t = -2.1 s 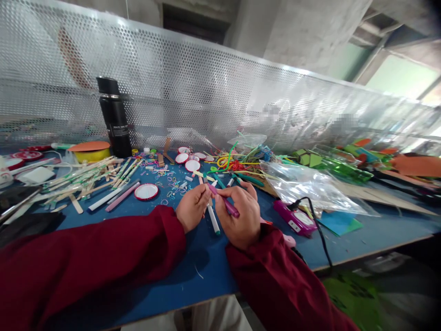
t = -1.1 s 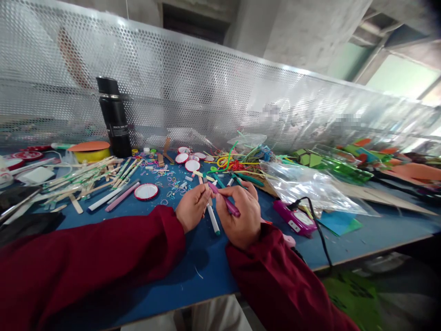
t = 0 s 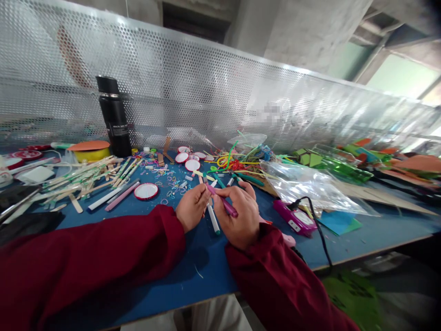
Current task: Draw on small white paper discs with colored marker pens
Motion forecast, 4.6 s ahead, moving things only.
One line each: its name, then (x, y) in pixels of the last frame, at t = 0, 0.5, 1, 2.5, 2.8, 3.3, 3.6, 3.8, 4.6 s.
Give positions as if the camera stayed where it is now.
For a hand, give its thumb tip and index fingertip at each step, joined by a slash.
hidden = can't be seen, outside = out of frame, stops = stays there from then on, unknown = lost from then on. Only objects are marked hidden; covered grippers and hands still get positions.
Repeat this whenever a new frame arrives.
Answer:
left hand: (216, 188)/(211, 199) (214, 187)/(211, 199) (215, 188)/(210, 199) (222, 192)/(215, 200) stops

